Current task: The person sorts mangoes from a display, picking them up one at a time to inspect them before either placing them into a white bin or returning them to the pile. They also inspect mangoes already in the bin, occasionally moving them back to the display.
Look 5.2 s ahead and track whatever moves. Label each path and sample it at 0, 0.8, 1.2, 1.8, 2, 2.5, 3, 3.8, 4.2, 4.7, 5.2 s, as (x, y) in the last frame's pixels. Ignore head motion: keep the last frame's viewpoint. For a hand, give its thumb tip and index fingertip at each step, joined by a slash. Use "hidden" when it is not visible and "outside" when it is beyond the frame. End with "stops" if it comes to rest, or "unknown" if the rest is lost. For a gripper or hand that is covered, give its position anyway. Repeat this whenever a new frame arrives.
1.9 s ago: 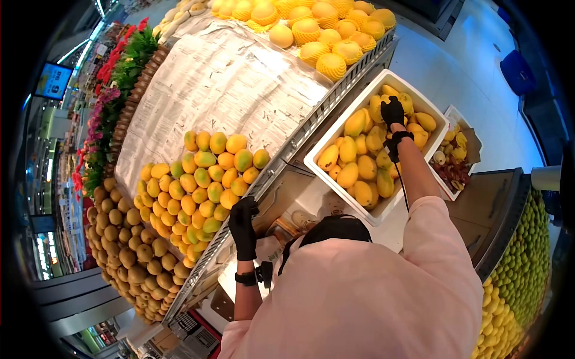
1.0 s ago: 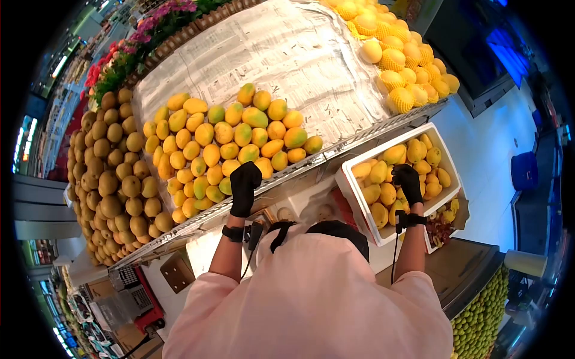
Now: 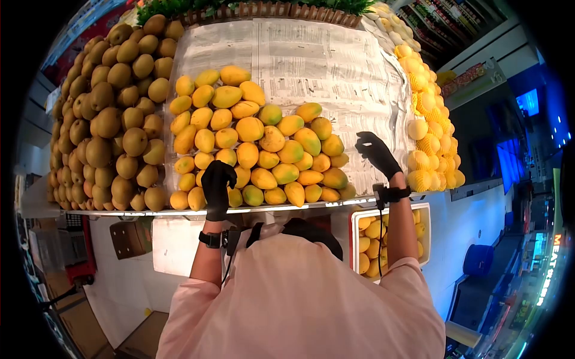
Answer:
yellow mango with green tinge: (309, 111) (303, 111) (306, 110) (318, 126) (309, 143) (297, 153) (275, 146) (292, 164) (301, 179) (369, 212) (403, 248)
left hand: (220, 165)/(229, 176) (208, 175)/(219, 182) (211, 173)/(221, 181) (264, 157)/(260, 140) (291, 162)/(283, 129) (298, 177)/(290, 142) (288, 177)/(280, 156) (289, 182)/(283, 150) (298, 196)/(292, 159) (289, 187)/(295, 173) (328, 195)/(330, 185)
right hand: (357, 147)/(357, 137) (305, 122)/(306, 103) (307, 119)/(309, 105) (317, 143)/(325, 110) (309, 160)/(316, 127) (306, 170)/(315, 139) (312, 167)/(311, 143) (286, 186)/(302, 149) (288, 197)/(305, 161) (355, 223)/(376, 201) (396, 252)/(404, 245)

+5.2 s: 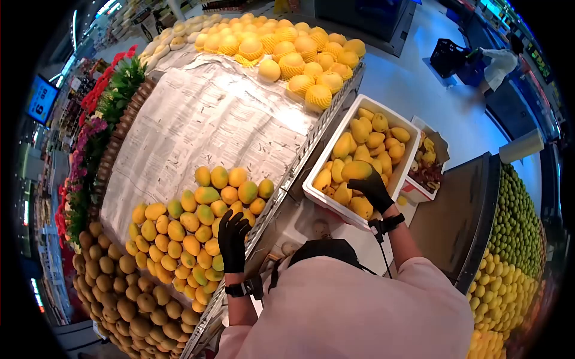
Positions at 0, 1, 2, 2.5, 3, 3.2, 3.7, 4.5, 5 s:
yellow mango with green tinge: (357, 171) (380, 145) hidden hidden hidden hidden hidden hidden hidden
left hand: (234, 223)/(232, 212) (252, 235)/(244, 224) (250, 238)/(252, 240) (208, 260)/(221, 267) (183, 279)/(191, 282) (179, 280)/(188, 285) (177, 286)/(184, 291) (182, 293)/(192, 297) (180, 287)/(188, 292)
right hand: (350, 183)/(355, 167) (385, 150)/(378, 139) (365, 147)/(364, 142) (338, 168)/(336, 165) (305, 176)/(303, 172) (287, 177)/(284, 171) (221, 174)/(217, 161) (197, 176)/(190, 167) (197, 174)/(186, 168)

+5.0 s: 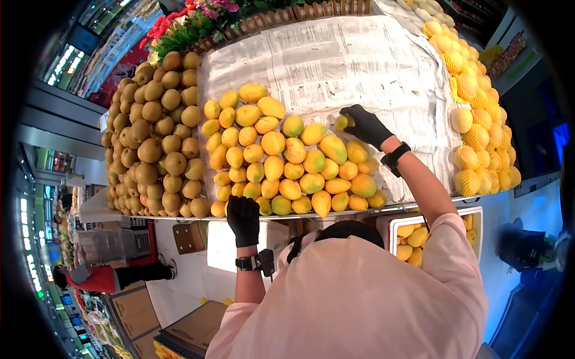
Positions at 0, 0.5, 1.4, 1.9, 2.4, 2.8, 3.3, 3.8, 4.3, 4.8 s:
green-yellow mango: (344, 122) (353, 113) (320, 152) (284, 152) (296, 158) (317, 173) (372, 206) (407, 244) (437, 284) (462, 276)
left hand: (232, 198)/(236, 210) (233, 193)/(238, 206) (318, 172)/(307, 150) (298, 178)/(293, 165) (293, 176)/(279, 158) (307, 197)/(291, 172) (295, 197)/(292, 195) (326, 202)/(329, 190) (358, 213)/(362, 205) (362, 225)/(366, 217)
right hand: (347, 129)/(343, 113) (358, 115)/(359, 104) (334, 161)/(330, 131) (339, 161)/(332, 152) (298, 175)/(306, 153) (304, 186)/(313, 172) (362, 220)/(368, 206) (392, 257)/(401, 249) (427, 288)/(435, 284) (460, 279)/(464, 276)

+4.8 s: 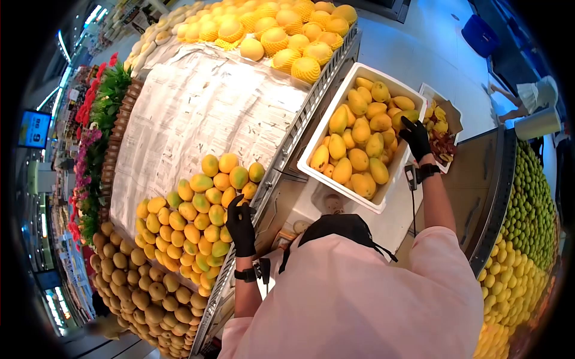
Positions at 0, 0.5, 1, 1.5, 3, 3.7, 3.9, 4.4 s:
green-yellow mango: (405, 118) (371, 80) (356, 85) hidden hidden hidden hidden hidden
golden yellow mango: (210, 165) (210, 165) (210, 165) (210, 165) (210, 165) (210, 165) (206, 167) (196, 153)
left hand: (245, 205)/(243, 197) (246, 222)/(243, 214) (251, 229)/(246, 222) (248, 222)/(246, 216) (211, 230)/(210, 225) (205, 231)/(203, 225) stops
right hand: (403, 123)/(405, 117) (363, 80)/(369, 82) (352, 76)/(358, 84) (364, 79)/(368, 83) (273, 148)/(272, 145) (216, 174)/(199, 166) (210, 177)/(197, 164) (194, 162)/(191, 151)

